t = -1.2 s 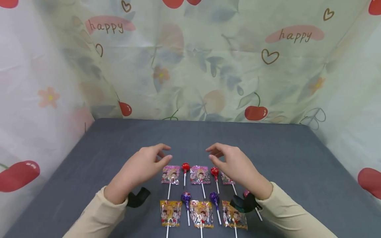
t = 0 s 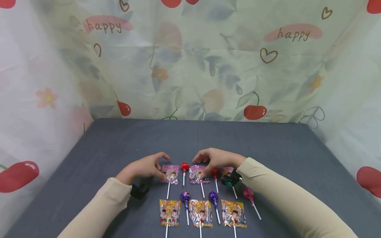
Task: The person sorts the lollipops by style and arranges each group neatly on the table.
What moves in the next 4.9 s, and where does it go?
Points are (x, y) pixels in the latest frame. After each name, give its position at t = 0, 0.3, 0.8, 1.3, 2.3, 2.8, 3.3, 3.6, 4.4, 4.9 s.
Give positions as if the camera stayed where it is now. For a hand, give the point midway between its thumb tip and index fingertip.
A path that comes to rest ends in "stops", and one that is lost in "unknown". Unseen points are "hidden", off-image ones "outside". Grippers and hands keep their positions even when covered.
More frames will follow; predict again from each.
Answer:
flat lollipop in pink wrapper: (170, 176) (171, 175) (171, 175) (172, 174) (165, 150) (161, 135) (170, 143) (170, 145) (171, 147) (172, 148)
left hand: (170, 167) (171, 169) (172, 171) (171, 172) (165, 145) (159, 133) (167, 141) (167, 142) (167, 147) (167, 149)

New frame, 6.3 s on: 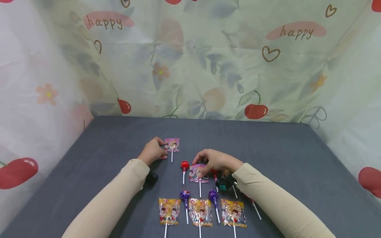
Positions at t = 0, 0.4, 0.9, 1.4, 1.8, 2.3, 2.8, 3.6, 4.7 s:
flat lollipop in pink wrapper: (199, 175) (199, 174) (199, 174) (197, 169) (197, 165) (197, 164) (199, 163) (197, 156) (192, 136)
right hand: (196, 168) (196, 169) (196, 168) (193, 163) (194, 158) (194, 159) (196, 157) (198, 150) (195, 130)

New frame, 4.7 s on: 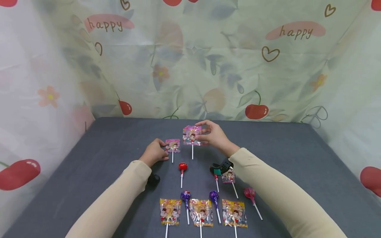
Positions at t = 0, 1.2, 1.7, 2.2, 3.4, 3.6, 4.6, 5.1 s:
flat lollipop in pink wrapper: (192, 136) (190, 145) stops
right hand: (195, 131) (194, 139) (193, 141) (193, 142) (196, 127) (203, 128) (227, 166) (226, 172)

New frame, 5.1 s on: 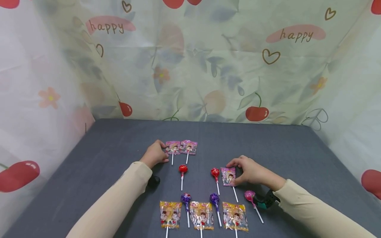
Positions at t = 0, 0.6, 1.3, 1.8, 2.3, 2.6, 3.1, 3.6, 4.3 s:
flat lollipop in pink wrapper: (229, 177) (232, 176) (231, 162) (231, 148) (223, 131) (214, 128) (206, 140) (203, 148) (202, 148)
right hand: (227, 174) (230, 171) (228, 155) (233, 140) (226, 124) (218, 122) (209, 133) (206, 142) (205, 143)

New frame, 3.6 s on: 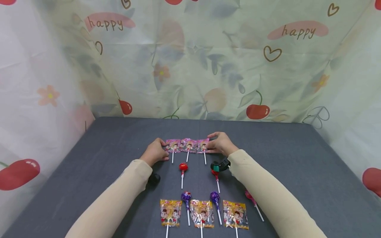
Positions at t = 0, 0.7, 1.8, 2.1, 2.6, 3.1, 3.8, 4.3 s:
right hand: (207, 140) (206, 142) (207, 140) (210, 135) (221, 152) (228, 195) (228, 207) (228, 209)

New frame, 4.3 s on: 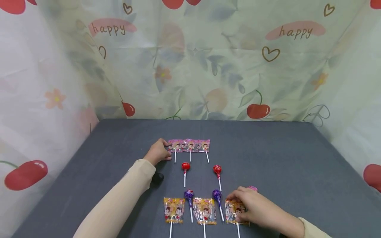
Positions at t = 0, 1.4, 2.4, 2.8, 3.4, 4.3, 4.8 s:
flat lollipop in orange wrapper: (237, 213) (236, 155) (219, 145) stops
right hand: (230, 206) (232, 146) (221, 137) (219, 139) (220, 140) (221, 138) (208, 138)

